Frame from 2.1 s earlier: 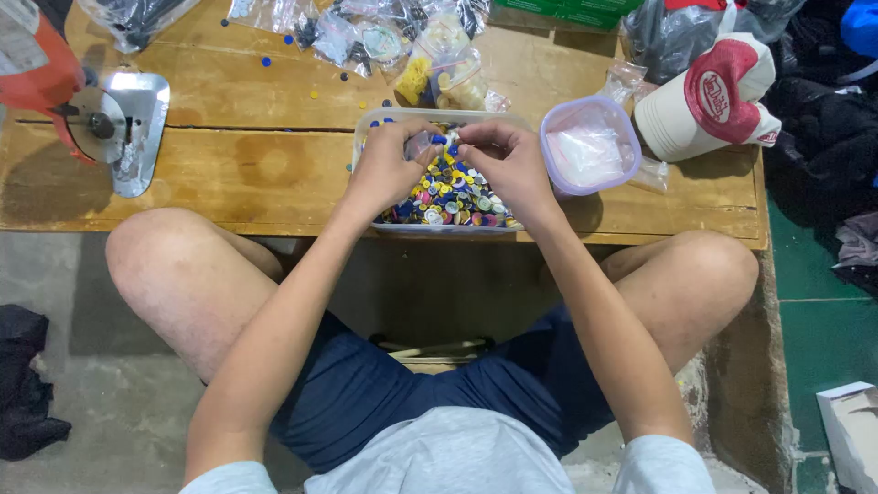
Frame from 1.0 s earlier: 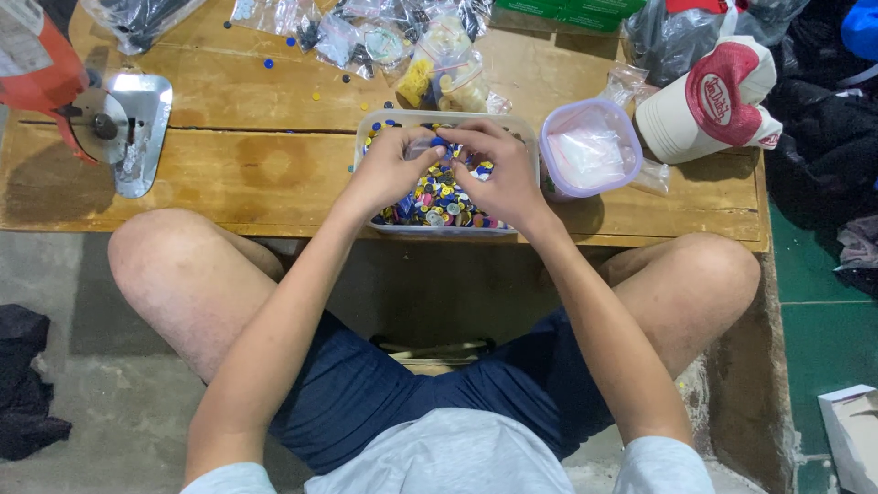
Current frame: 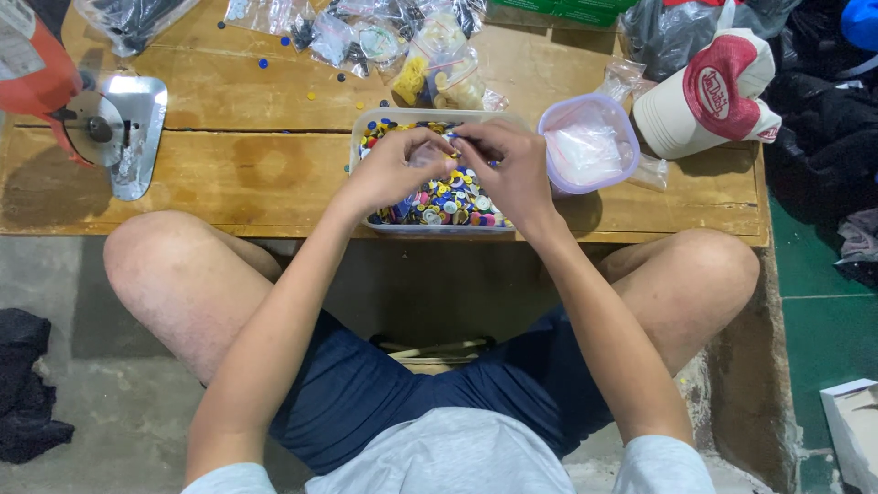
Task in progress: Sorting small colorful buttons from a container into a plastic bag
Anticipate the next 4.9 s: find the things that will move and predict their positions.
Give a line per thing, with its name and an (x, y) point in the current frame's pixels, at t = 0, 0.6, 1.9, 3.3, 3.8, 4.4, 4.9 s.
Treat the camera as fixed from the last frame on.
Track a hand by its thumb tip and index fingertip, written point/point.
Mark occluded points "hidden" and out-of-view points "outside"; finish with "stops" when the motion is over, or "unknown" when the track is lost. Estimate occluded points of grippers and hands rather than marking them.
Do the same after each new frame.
small clear plastic bag: (428, 154) (426, 160) (400, 136) (418, 140) (406, 133) (405, 129) (432, 150)
left hand: (453, 167)/(454, 148) (456, 182)/(451, 144) (435, 146)/(418, 127) (436, 153)/(437, 145) (443, 144)/(434, 137) (449, 136)/(440, 123) (445, 167)/(443, 137)
right hand: (458, 140)/(453, 130) (444, 165)/(422, 151) (464, 170)/(452, 154) (448, 160)/(447, 138) (440, 159)/(441, 141) (451, 147)/(451, 140) (453, 136)/(457, 127)

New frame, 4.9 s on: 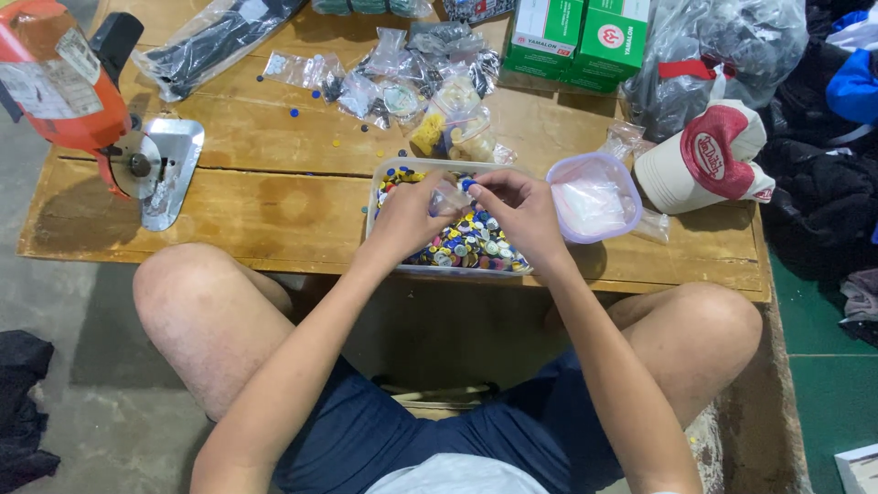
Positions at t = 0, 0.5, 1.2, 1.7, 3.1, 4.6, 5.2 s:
small clear plastic bag: (447, 199) (449, 207) (425, 182) (431, 186) (434, 193) (429, 187) (437, 204)
left hand: (459, 215)/(458, 188) (451, 219)/(461, 194) (444, 186)/(447, 194) (448, 188)/(434, 184) (451, 200)/(455, 185) (455, 189)/(451, 188) (441, 221)/(439, 200)
right hand: (468, 188)/(471, 180) (459, 203)/(455, 190) (488, 204)/(481, 196) (473, 219)/(459, 209) (465, 200)/(466, 190) (477, 213)/(470, 203) (475, 234)/(473, 225)

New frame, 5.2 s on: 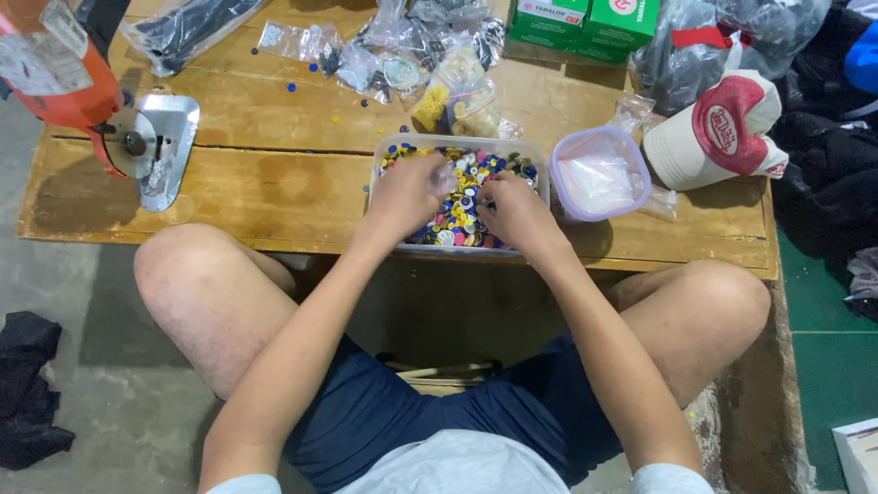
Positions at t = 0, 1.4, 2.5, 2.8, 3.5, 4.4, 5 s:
small clear plastic bag: (443, 178) (438, 170) (438, 167) (435, 165) (446, 181) (450, 195) (446, 181)
left hand: (447, 196)/(444, 174) (456, 176)/(459, 167) (460, 178)/(460, 164) (460, 172)/(460, 162) (463, 192)/(464, 176) (437, 209)/(457, 181) (451, 182)/(457, 173)
right hand: (481, 209)/(479, 200) (468, 186)/(465, 169) (469, 184)/(470, 166) (467, 183)/(465, 161) (459, 177)/(455, 168) (470, 192)/(470, 178) (469, 188)/(465, 178)

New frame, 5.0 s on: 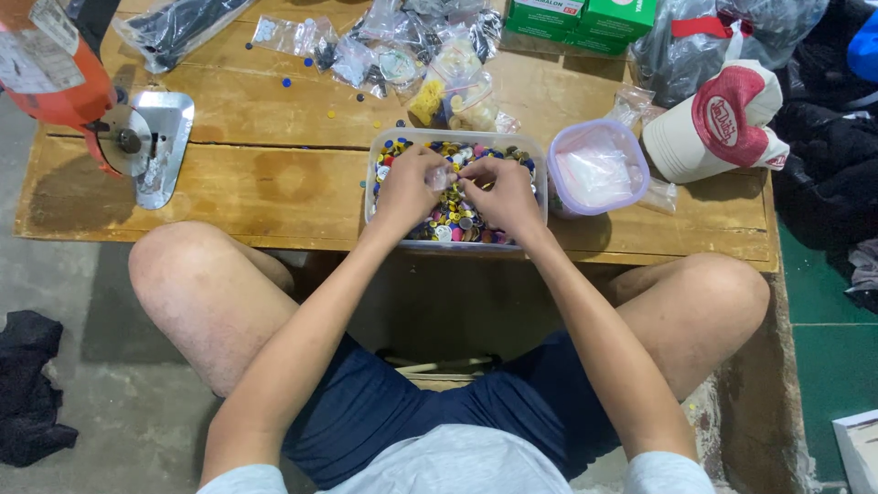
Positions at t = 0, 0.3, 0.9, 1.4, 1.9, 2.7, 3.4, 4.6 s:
small clear plastic bag: (440, 177) (428, 163) (424, 159) (442, 176) (428, 159) (440, 182) (439, 174) (417, 170)
left hand: (445, 178)/(451, 169) (453, 166)/(453, 161) (454, 161)/(454, 155) (444, 178)/(461, 166) (458, 164)/(455, 160) (448, 187)/(452, 180) (446, 194)/(461, 191) (421, 184)/(409, 172)
right hand: (463, 183)/(460, 173) (461, 173)/(463, 163) (461, 165)/(466, 154) (463, 176)/(460, 170) (462, 166)/(460, 148) (451, 181)/(438, 170) (449, 176)/(452, 170) (484, 177)/(485, 170)

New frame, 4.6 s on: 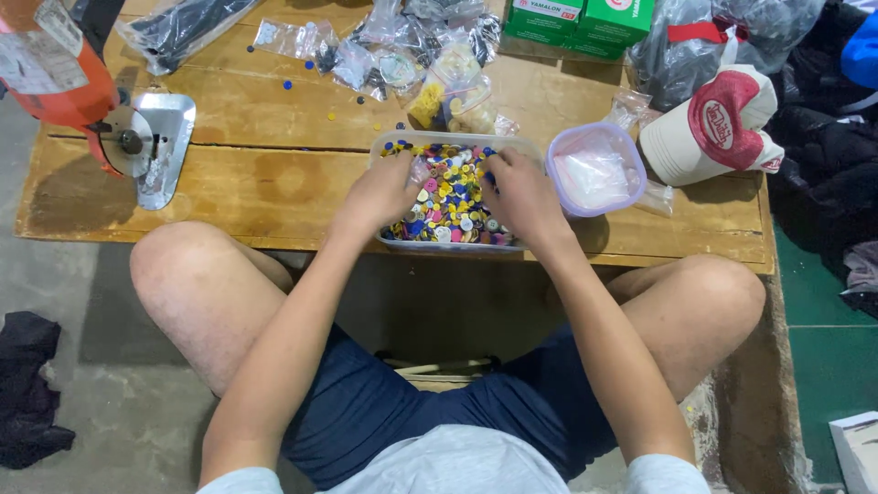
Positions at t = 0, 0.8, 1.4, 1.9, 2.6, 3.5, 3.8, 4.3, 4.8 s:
small clear plastic bag: (418, 172) (430, 167) (431, 176) (434, 176) (428, 168) (425, 203) (429, 207) (430, 194) (430, 176)
left hand: (423, 186)/(411, 174) (446, 169)/(441, 171) (442, 183)/(445, 168) (435, 182)/(443, 167) (427, 177)/(436, 159) (415, 202)/(417, 199) (415, 206)/(420, 199) (428, 200)/(438, 185) (444, 183)/(450, 166)
right hand: (485, 179)/(486, 172) (460, 185)/(460, 163) (462, 185)/(451, 159) (457, 189)/(450, 165) (467, 176)/(460, 157) (450, 209)/(441, 198) (450, 212)/(441, 201) (453, 202)/(446, 196) (461, 185)/(458, 179)

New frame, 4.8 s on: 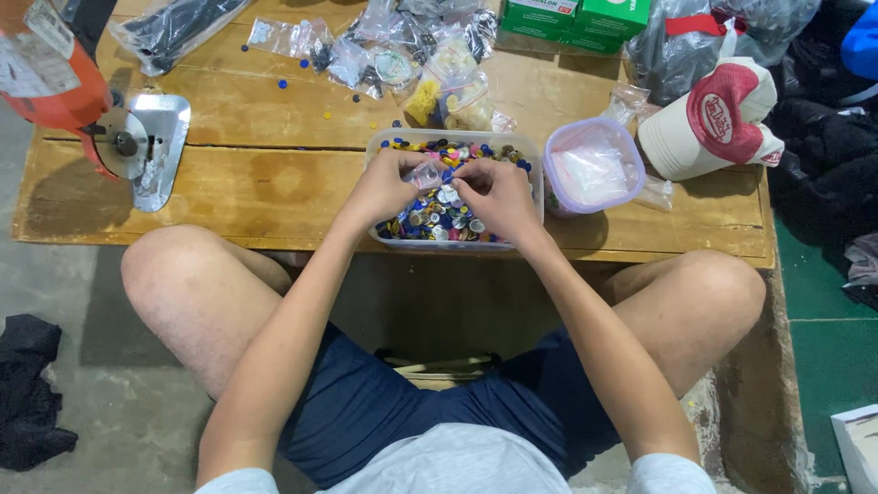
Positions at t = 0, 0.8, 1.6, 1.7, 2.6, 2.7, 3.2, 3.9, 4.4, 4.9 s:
small clear plastic bag: (425, 174) (425, 169) (419, 159) (420, 160) (431, 175) (435, 182) (440, 186) (438, 180) (439, 182) (449, 180)
bunch of blue buttons: (449, 176) hidden (458, 171) (457, 172) (478, 159) (474, 160) hidden hidden hidden hidden
left hand: (439, 182)/(446, 164) (440, 176)/(441, 160) (439, 163)/(441, 148) (438, 160)/(445, 143) (449, 188)/(442, 167) (446, 195)/(439, 173) (452, 201)/(441, 190) (453, 189)/(448, 193) (456, 195)/(456, 181) (472, 200)/(466, 170)
right hand: (457, 183)/(453, 177) (453, 181)/(449, 173) (466, 170)/(453, 159) (464, 177)/(451, 158) (473, 163)/(465, 147) (470, 162)/(462, 146) (460, 181)/(444, 166) (462, 177)/(451, 160) (456, 168)/(458, 160) (460, 166)/(470, 171)

